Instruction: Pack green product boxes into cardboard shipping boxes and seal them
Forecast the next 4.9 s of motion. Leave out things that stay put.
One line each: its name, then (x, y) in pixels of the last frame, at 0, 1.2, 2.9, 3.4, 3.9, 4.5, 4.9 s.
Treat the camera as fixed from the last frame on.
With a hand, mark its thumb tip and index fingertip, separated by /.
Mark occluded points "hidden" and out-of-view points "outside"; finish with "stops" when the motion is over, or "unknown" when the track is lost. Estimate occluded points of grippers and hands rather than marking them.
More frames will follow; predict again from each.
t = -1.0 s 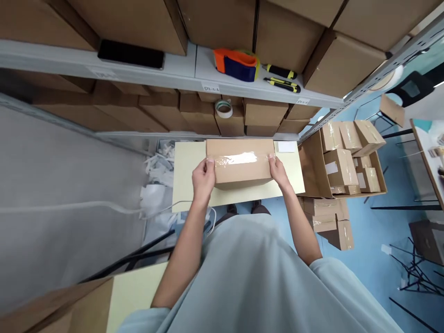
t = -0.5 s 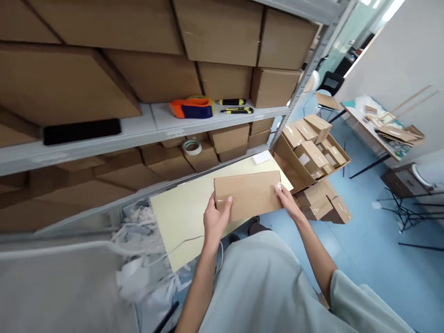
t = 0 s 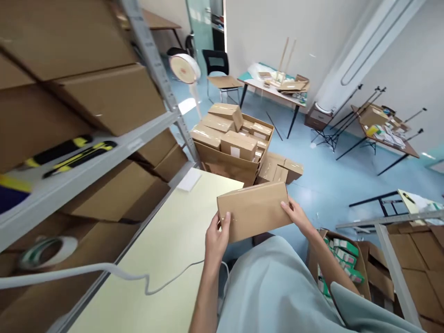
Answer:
small taped cardboard box: (254, 211) (314, 193) (286, 193) (284, 191) stops
left hand: (228, 213)/(228, 210) (310, 191)/(308, 192) (281, 196)/(282, 197) (279, 196)/(279, 197) (287, 192)/(287, 194) (281, 158)/(280, 157) (270, 178)/(266, 176)
right hand: (281, 202)/(275, 194) (318, 173)/(320, 175) (293, 197)/(297, 199) (287, 190)/(290, 192) unknown

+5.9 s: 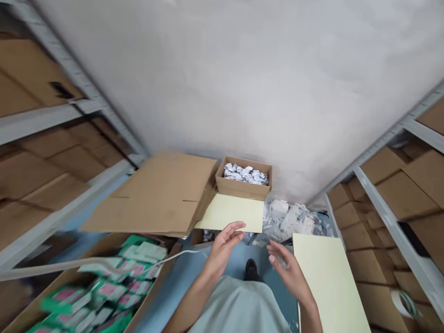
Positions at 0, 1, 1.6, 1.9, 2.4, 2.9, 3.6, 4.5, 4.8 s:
green and pink product box: hidden (136, 269) (136, 269) (136, 269) (136, 269) (136, 269) (130, 275) (101, 314) outside
left hand: (244, 233)/(242, 224) (186, 263)/(185, 261) outside outside outside/(3, 327) (41, 323)/(46, 321) (141, 281)/(144, 280) (101, 328)/(104, 328) outside
right hand: (271, 256)/(268, 242) (209, 262)/(198, 255) outside outside (38, 277)/(43, 272) (58, 304)/(54, 300) (115, 281)/(113, 274) (92, 309)/(94, 298) outside/(66, 316)

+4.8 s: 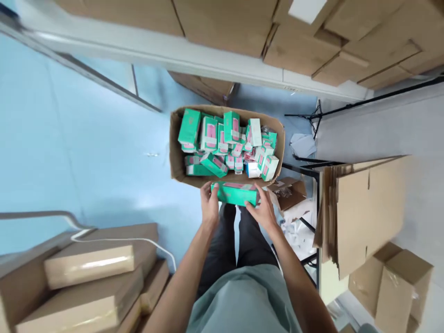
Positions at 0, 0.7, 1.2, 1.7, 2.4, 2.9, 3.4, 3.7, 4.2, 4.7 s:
green and pink product box: (237, 193) outside outside outside outside outside outside outside outside outside
left hand: (217, 184)/(213, 183) outside outside outside outside outside outside outside outside outside
right hand: (247, 203)/(254, 186) outside outside outside outside outside outside outside outside outside

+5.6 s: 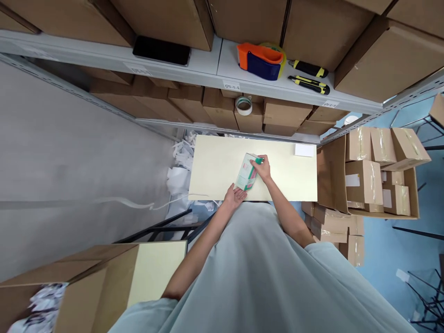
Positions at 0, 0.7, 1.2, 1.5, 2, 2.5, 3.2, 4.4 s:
green and pink product box: (249, 172) (255, 167) (253, 166) (241, 164) (230, 164) (225, 161) (225, 161) (227, 165)
left hand: (233, 184)/(240, 186) (235, 178)/(248, 184) (239, 177)/(246, 179) (228, 174)/(240, 176) (215, 184)/(221, 174) (212, 182)/(211, 172) (224, 181)/(213, 169) (213, 187)/(218, 173)
right hand: (250, 160)/(257, 158) (272, 154)/(267, 149) (256, 146)/(257, 141) (242, 143)/(245, 136) (227, 145)/(237, 137) (217, 144)/(230, 132) (224, 145)/(235, 133) (223, 152)/(230, 133)

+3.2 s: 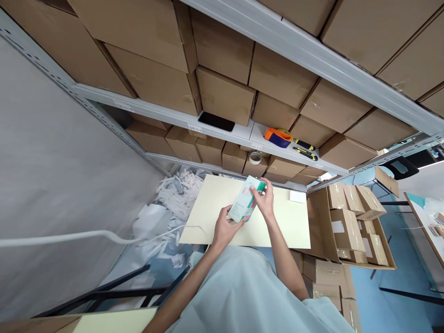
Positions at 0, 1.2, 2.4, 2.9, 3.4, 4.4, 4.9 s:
green and pink product box: (246, 200) (250, 203) (227, 209) (209, 198) (212, 192) stops
left hand: (247, 217)/(234, 207) (242, 220)/(240, 210) (213, 221)/(214, 220) (200, 208)/(199, 207) (189, 205)/(189, 205) unknown
right hand: (253, 187)/(260, 179) (255, 192)/(259, 179) (229, 199)/(237, 186) (207, 191)/(215, 184) (209, 190)/(216, 186) outside unknown

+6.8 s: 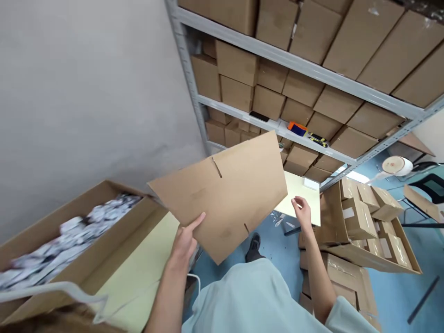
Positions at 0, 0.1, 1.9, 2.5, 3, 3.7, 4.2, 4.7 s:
foldable cardboard shipping box: (225, 192) (236, 191) (291, 177) (284, 173) (286, 170) (285, 170) stops
left hand: (205, 213)/(199, 207) (218, 204)/(212, 199) (263, 152)/(265, 154) (271, 156)/(266, 154) (275, 153)/(275, 155) (272, 152)/(272, 149) (271, 159)/(272, 149) (271, 160)/(273, 148)
right hand: (292, 198)/(293, 197) (299, 192)/(300, 191) (316, 190)/(321, 186) (321, 175)/(320, 176) (320, 168)/(321, 171) (315, 167)/(315, 165) (314, 166)/(312, 165) (307, 166)/(306, 166)

